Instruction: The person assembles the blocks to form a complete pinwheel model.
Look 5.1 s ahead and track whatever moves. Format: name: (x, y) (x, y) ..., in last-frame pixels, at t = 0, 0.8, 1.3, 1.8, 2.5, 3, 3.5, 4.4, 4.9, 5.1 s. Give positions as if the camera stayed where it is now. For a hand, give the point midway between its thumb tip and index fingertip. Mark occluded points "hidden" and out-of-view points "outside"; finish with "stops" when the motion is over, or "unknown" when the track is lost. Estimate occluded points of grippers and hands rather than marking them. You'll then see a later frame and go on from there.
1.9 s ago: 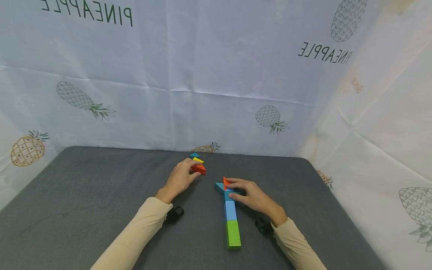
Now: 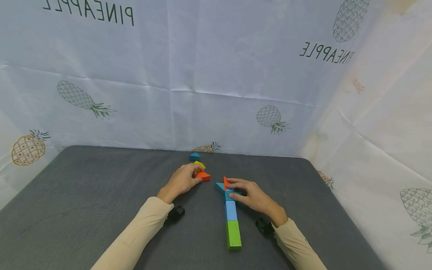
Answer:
red triangular block: (203, 176) (205, 184) (209, 188) (213, 190) stops
left hand: (202, 177) (204, 186) (208, 190) (212, 192) (215, 190) (215, 191) (215, 191) (207, 182) (201, 174) (199, 171)

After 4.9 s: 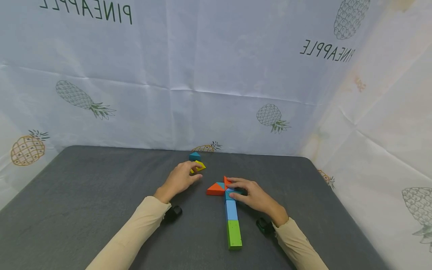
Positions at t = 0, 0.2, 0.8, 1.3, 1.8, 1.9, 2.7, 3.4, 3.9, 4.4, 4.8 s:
blue triangular block: (194, 156) (194, 156) (194, 156) (196, 157) (195, 157) (195, 158) (191, 162) (186, 163) (187, 170) (190, 172) (194, 175)
left hand: (201, 174) (200, 171) (194, 162) (194, 159) (193, 157) (192, 157) (191, 162) (185, 164) (186, 171) (190, 173) (193, 177)

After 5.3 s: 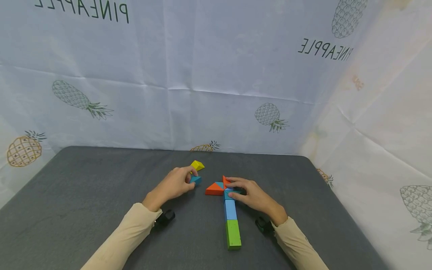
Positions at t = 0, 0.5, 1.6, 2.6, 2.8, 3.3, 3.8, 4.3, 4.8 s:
blue triangular block: (196, 181) (196, 185) (199, 195) (205, 197) (205, 197) (205, 197) (205, 197) (205, 198) (211, 199)
left hand: (195, 182) (196, 188) (199, 199) (208, 199) (211, 198) (212, 198) (213, 197) (206, 203) (211, 204)

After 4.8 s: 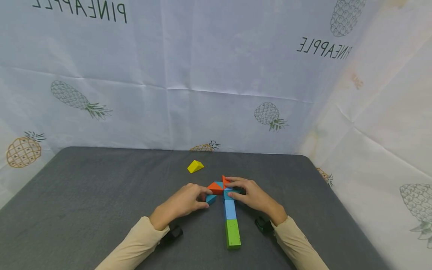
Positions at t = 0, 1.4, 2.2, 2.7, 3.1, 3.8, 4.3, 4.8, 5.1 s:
blue triangular block: (211, 199) (218, 195) stops
left hand: (210, 203) (217, 201) (219, 198) (219, 198) (216, 197) (209, 187) (202, 177) (199, 171) (198, 169)

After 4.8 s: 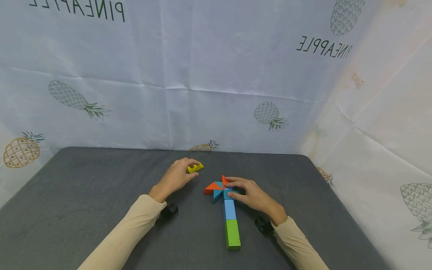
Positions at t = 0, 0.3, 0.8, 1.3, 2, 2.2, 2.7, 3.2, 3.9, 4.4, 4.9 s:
yellow triangular block: (196, 167) (196, 167) (196, 166) (197, 168) (199, 172) (198, 173) (199, 177) (198, 181) (197, 181) (196, 185) (197, 186)
left hand: (198, 171) (198, 169) (198, 168) (197, 170) (199, 173) (198, 175) (198, 179) (197, 182) (195, 184) (192, 188) (194, 191)

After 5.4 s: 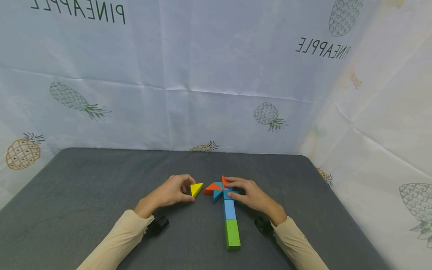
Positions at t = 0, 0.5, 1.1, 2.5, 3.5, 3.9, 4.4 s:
yellow triangular block: (196, 189) (195, 197) (203, 206) (216, 206) (220, 203) stops
left hand: (194, 195) (193, 204) (201, 214) (216, 214) (219, 204) stops

